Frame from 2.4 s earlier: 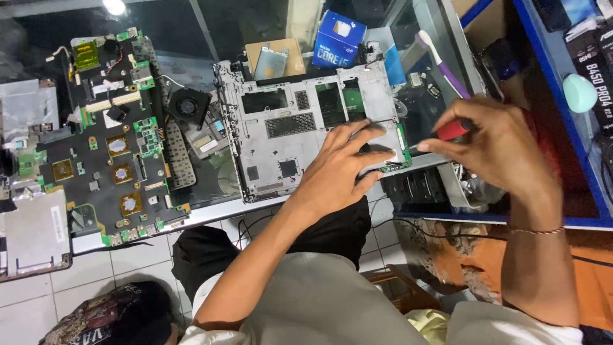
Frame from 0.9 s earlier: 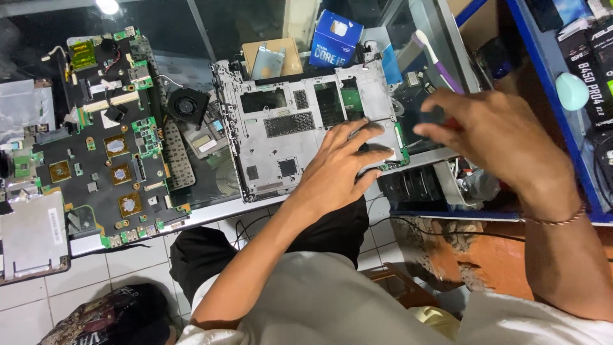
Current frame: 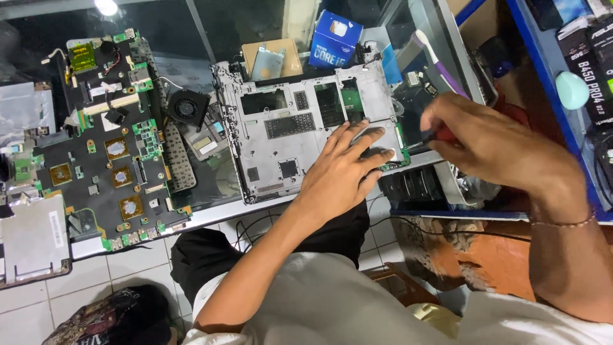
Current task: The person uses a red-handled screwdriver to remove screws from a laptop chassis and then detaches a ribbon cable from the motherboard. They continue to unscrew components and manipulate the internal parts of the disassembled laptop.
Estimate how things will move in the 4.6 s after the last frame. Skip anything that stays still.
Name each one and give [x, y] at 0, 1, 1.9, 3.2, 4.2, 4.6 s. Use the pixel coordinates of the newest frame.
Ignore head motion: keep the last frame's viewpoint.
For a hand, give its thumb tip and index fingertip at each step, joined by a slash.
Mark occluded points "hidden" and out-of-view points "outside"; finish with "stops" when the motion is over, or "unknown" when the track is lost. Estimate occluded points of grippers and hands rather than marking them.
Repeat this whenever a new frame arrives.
red-handled screwdriver: [441, 135] [439, 130] [439, 130] [442, 126] [436, 100] [429, 107]
right hand: [436, 147]/[434, 137] [435, 139]/[428, 128] [422, 139]/[428, 117] [427, 143]/[430, 110] [416, 97]/[421, 92] [411, 103]/[413, 96]

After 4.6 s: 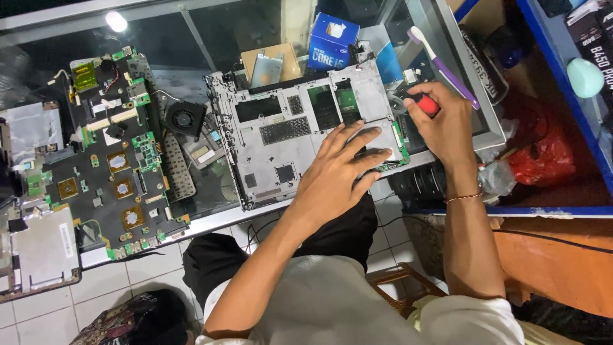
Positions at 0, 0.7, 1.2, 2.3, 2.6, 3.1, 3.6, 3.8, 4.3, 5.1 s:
left hand: [379, 174]/[389, 157] [379, 177]/[392, 143] [338, 154]/[359, 113] [380, 178]/[387, 170] [381, 173]/[401, 162] [374, 184]/[390, 169] [377, 183]/[392, 171] [377, 184]/[393, 171] [377, 185]/[400, 170] [366, 187]/[406, 172]

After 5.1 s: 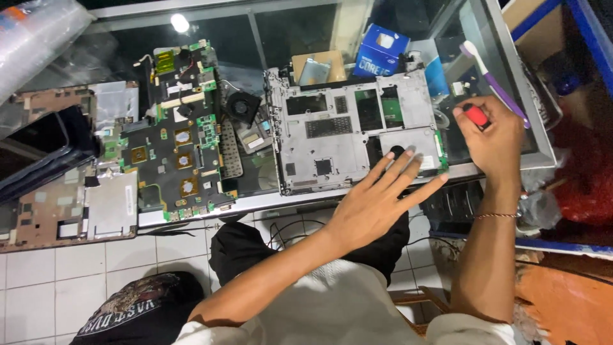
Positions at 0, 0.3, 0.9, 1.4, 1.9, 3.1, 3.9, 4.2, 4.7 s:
red-handled screwdriver: [476, 116] [476, 116] [474, 116] [476, 116] [477, 120] [370, 138] [296, 77] [296, 74] [288, 78]
small black connector with cable: [186, 111] [186, 111] [186, 111] [187, 109] [189, 106] [251, 87] [270, 67] [272, 76] [265, 80]
left hand: [400, 189]/[444, 177] [401, 193]/[439, 171] [417, 220]/[433, 183] [180, 120]/[171, 118] [191, 112]/[187, 101] [257, 98]/[237, 53] [265, 76]/[257, 44] [257, 99]/[256, 67] [263, 96]/[265, 72]
right hand: [459, 113]/[461, 107] [459, 111]/[461, 109] [458, 112]/[462, 106] [457, 112]/[466, 104] [456, 115]/[466, 109] [341, 111]/[350, 94] [278, 75]/[266, 58] [279, 85]/[269, 69] [273, 90]/[263, 74]

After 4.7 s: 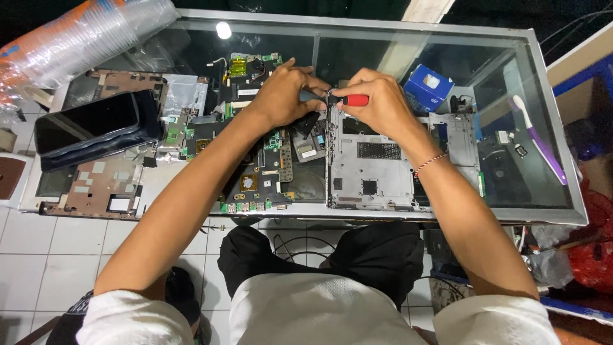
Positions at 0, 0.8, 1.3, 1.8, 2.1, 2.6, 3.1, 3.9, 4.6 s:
red-handled screwdriver: [354, 100] [351, 102] [348, 104] [348, 103] [346, 104] [347, 98] [344, 95] [354, 92] [418, 100]
left hand: [325, 111]/[330, 90] [327, 116]/[329, 89] [327, 116]/[329, 88] [326, 116]/[328, 87] [327, 116]/[328, 86] [327, 117]/[329, 87] [325, 117]/[328, 89] [338, 98]/[332, 90] [341, 99]/[336, 93]
right hand: [337, 108]/[333, 91] [335, 106]/[333, 93] [338, 107]/[330, 95] [339, 106]/[331, 94] [336, 106]/[332, 94] [333, 102]/[335, 101] [331, 99]/[340, 102] [338, 98]/[337, 93] [395, 99]/[389, 83]

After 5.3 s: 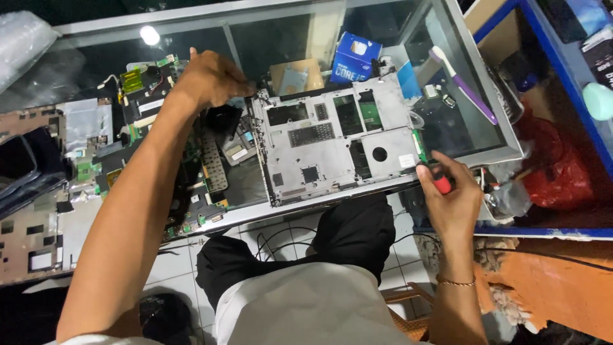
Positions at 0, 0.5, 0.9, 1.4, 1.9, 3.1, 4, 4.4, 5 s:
red-handled screwdriver: [440, 181] [443, 167] [442, 165] [440, 168] [493, 144] [428, 109] [429, 115] stops
left hand: [256, 90]/[255, 88] [256, 85]/[251, 83] [254, 91]/[251, 84] [255, 91]/[251, 85] [254, 90]/[251, 85] [257, 90]/[253, 86] [245, 85]/[245, 81] [245, 85]/[243, 81] [247, 85]/[247, 77]
right hand: [421, 168]/[434, 153] [416, 159]/[428, 154] [418, 159]/[428, 155] [411, 166]/[429, 153] [483, 144]/[484, 132] [417, 112]/[435, 106] [423, 123]/[436, 112] [421, 123]/[424, 114] [419, 123]/[424, 113]

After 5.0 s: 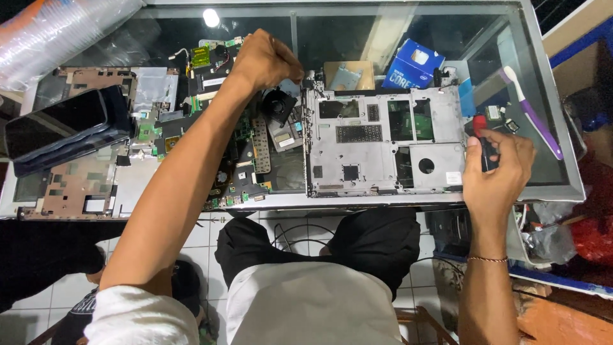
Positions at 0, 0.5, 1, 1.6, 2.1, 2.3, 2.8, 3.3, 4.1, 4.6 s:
black and green laptop motherboard: [206, 117] [206, 117] [206, 117] [202, 131] [178, 124] [166, 106] [332, 148] [372, 154] [390, 152] [393, 153]
left hand: [303, 76]/[305, 69] [288, 71]/[277, 47] [258, 194]/[157, 143] [263, 161]/[184, 129] [233, 163]/[173, 136] [224, 156]/[160, 128] [315, 216]/[302, 192] [329, 207]/[337, 170] [333, 189]/[355, 138] [336, 190]/[358, 147]
right hand: [474, 142]/[481, 132] [477, 143]/[487, 134] [502, 144]/[501, 139] [497, 145]/[501, 138] [496, 145]/[498, 140] [495, 143]/[499, 140] [492, 141]/[483, 130] [472, 148]/[465, 137] [464, 173]/[468, 165] [462, 177]/[469, 168]

